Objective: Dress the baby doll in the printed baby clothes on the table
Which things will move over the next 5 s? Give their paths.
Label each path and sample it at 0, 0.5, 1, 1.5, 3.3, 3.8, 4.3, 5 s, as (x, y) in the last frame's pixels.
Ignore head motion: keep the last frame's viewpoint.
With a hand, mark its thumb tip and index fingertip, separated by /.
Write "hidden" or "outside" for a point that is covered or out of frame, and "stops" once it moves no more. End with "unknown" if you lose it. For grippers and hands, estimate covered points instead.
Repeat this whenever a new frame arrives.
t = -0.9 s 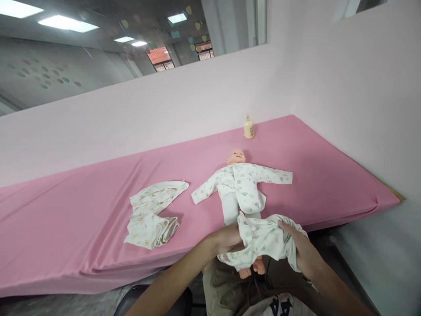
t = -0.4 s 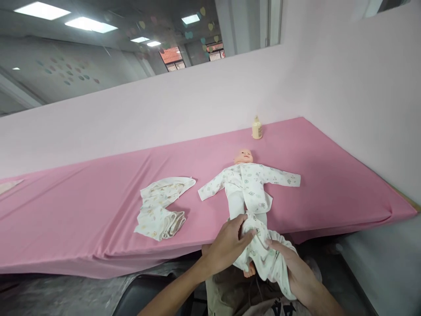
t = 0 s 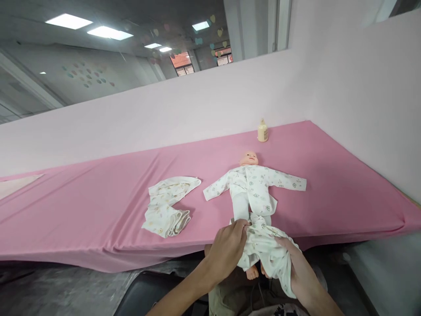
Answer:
white printed baby pants: (266, 250) (264, 249) (266, 252) (262, 263) hidden (284, 276) (284, 285) (294, 268)
left hand: (246, 230)/(250, 232) (249, 222)/(249, 230) (251, 224)/(255, 226) (270, 214)/(261, 219) (279, 215)/(274, 213) (293, 239)/(285, 240) (289, 237)/(281, 231) (298, 241)/(288, 235)
right hand: (274, 236)/(265, 238) (272, 235)/(262, 233) (267, 237)/(262, 241) (262, 256)/(261, 269) unknown

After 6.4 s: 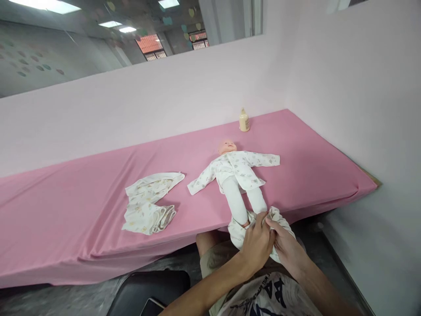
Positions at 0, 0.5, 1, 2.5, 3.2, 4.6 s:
white printed baby pants: (260, 230) (261, 231) (260, 229) (264, 220) (261, 220) (249, 215)
left hand: (271, 229)/(274, 216) (272, 232)/(277, 218) (270, 229)/(276, 214) (263, 218)/(265, 206) (262, 237)/(263, 209) (227, 191)/(225, 193)

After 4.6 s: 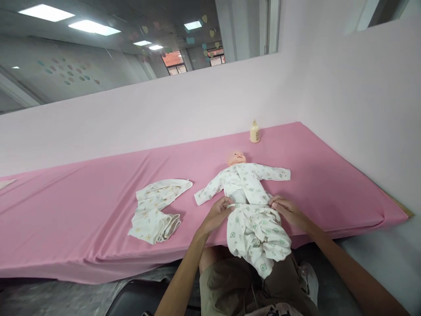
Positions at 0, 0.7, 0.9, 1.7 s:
left hand: (235, 206)/(233, 206) (231, 207)/(229, 208) (227, 202)/(225, 205) (227, 184)/(229, 186)
right hand: (273, 204)/(271, 210) (272, 220)/(273, 218) (274, 210)/(276, 210) (271, 207)/(268, 207)

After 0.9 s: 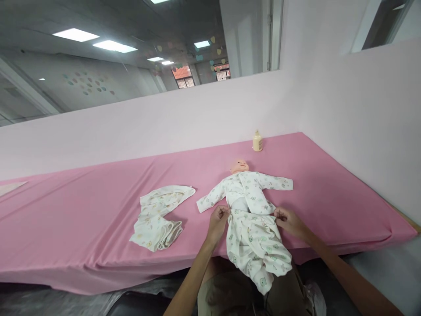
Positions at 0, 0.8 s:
left hand: (229, 210)/(227, 214) (230, 192)/(231, 194)
right hand: (276, 220)/(278, 221) (273, 217)/(270, 217)

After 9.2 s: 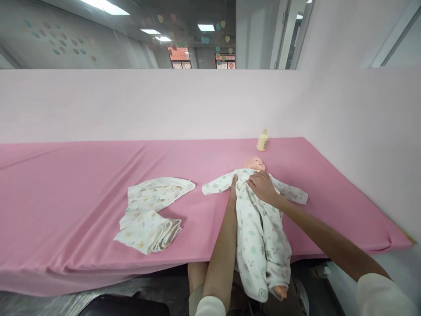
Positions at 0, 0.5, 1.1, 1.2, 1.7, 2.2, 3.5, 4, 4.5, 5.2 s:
right hand: (248, 180)/(249, 185) (253, 182)/(254, 185) (277, 195)/(274, 189) (277, 193)/(272, 187) (283, 180)/(279, 182) (277, 193)/(279, 197) (259, 197)/(255, 201) (252, 194)/(250, 189) (275, 195)/(271, 189) (274, 188)/(276, 192)

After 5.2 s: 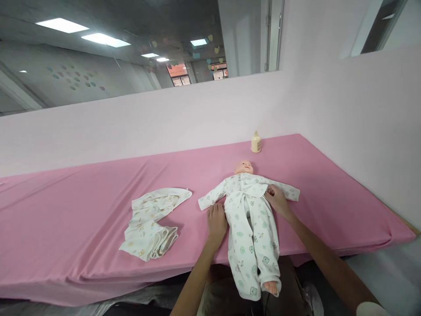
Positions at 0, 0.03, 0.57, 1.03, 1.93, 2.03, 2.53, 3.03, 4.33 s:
white printed baby shirt: (247, 187) (247, 187) (247, 189) (247, 193) (249, 196) (250, 198) (250, 197) (248, 197) (249, 204)
left hand: (220, 213)/(224, 210) (221, 213)/(224, 210) (234, 204)/(237, 200) (243, 218)/(247, 219) (242, 197)/(244, 186) (242, 198)/(244, 186) (241, 196)/(246, 188) (238, 178)/(239, 175) (242, 180)/(243, 179)
right hand: (263, 189)/(266, 193) (265, 190)/(268, 194) (271, 209)/(271, 211) (254, 220)/(254, 223) unknown

